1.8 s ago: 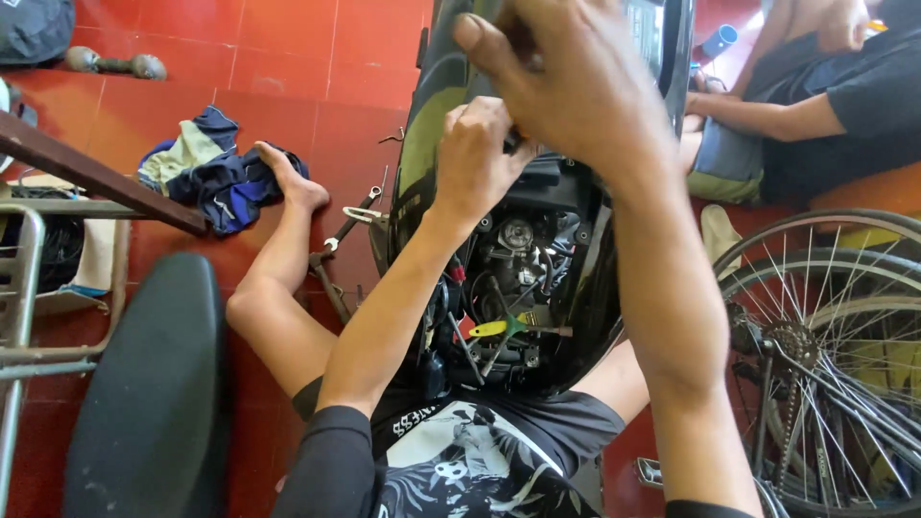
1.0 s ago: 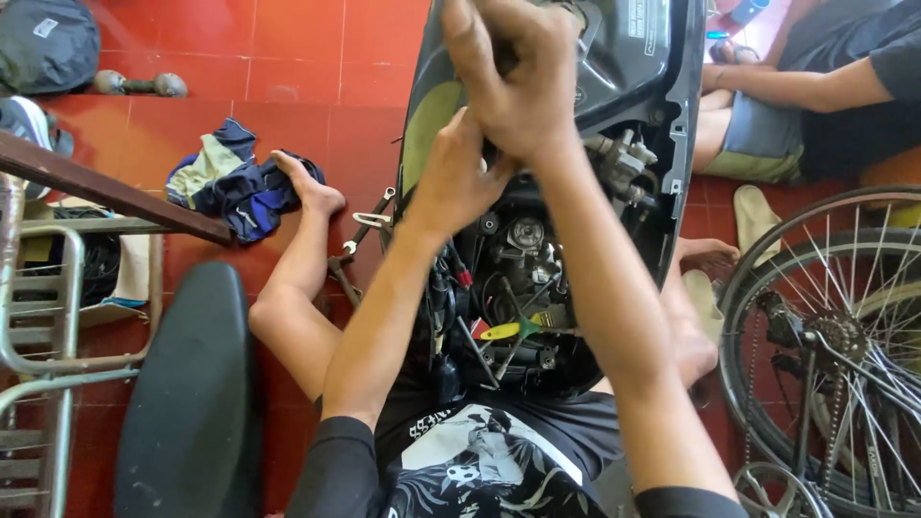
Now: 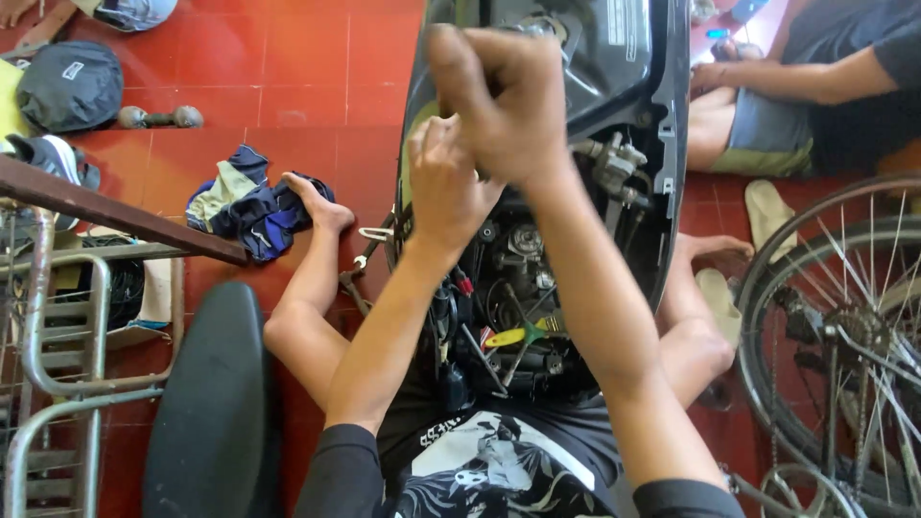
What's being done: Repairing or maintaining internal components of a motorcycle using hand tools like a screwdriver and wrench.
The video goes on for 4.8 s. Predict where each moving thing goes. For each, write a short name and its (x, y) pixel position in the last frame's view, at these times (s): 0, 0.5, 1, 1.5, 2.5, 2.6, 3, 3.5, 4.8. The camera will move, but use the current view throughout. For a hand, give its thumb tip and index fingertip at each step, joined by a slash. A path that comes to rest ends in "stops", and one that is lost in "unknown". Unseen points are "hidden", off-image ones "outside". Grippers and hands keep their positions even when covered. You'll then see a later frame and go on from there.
orange-handled screwdriver: hidden (501, 154) (533, 149) (520, 137) (577, 160) (599, 172) (646, 255) (566, 319) (541, 268)
left hand: (505, 153)/(490, 139) (521, 170)/(506, 154) (525, 178)/(523, 144) (514, 192)/(495, 164) (489, 202)/(482, 204) (495, 212)/(488, 212) (511, 280)/(506, 261) (498, 254)/(513, 253) (520, 202)/(536, 199)
right hand: (432, 46)/(473, 104) (484, 61)/(472, 106) (527, 96)/(541, 106) (518, 121)/(527, 87) (609, 141)/(633, 104) (645, 154)/(672, 125) (732, 251)/(734, 230) (595, 341)/(584, 318) (552, 290)/(546, 260)

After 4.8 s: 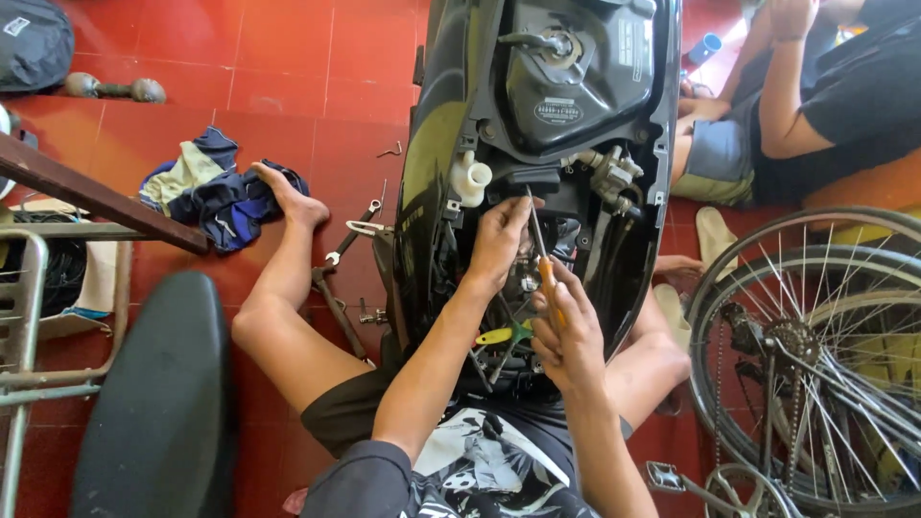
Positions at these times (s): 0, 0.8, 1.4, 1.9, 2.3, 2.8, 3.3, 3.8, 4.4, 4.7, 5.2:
orange-handled screwdriver: (545, 266) (549, 266) (553, 265) (559, 259) (556, 243) (547, 262) (548, 255) (558, 261) stops
left hand: (527, 202)/(541, 201) (532, 191)/(547, 193) (527, 186)/(537, 213) (521, 178)/(543, 194) (539, 194)/(557, 206) (538, 200)/(552, 212) (534, 187)/(552, 200) stops
right hand: (559, 286)/(551, 258) (562, 282)/(556, 254) (564, 276)/(558, 248) (565, 273)/(562, 243) (569, 286)/(556, 244) (568, 268)/(550, 274) (548, 282)/(554, 248) (576, 283)/(568, 252) (570, 275)/(570, 243) (556, 277)/(561, 240) (557, 285)/(568, 245)

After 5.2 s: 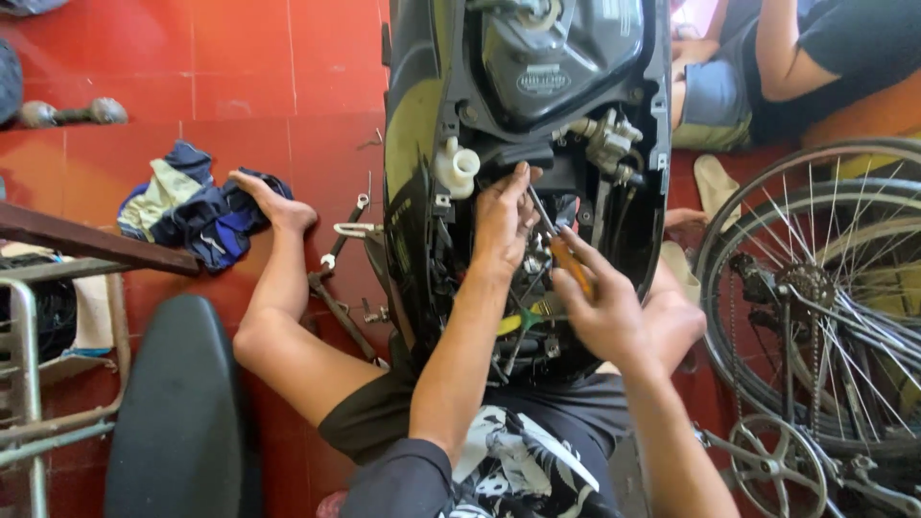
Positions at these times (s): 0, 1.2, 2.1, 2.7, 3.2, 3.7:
left hand: (526, 166)/(541, 171) (510, 171)/(530, 174) (503, 192)/(473, 153) (502, 177)/(471, 131) (506, 177)/(474, 132) (511, 170)/(474, 134)
right hand: (559, 275)/(566, 231) (569, 254)/(558, 230) (592, 269)/(576, 248) (571, 271)/(560, 241) stops

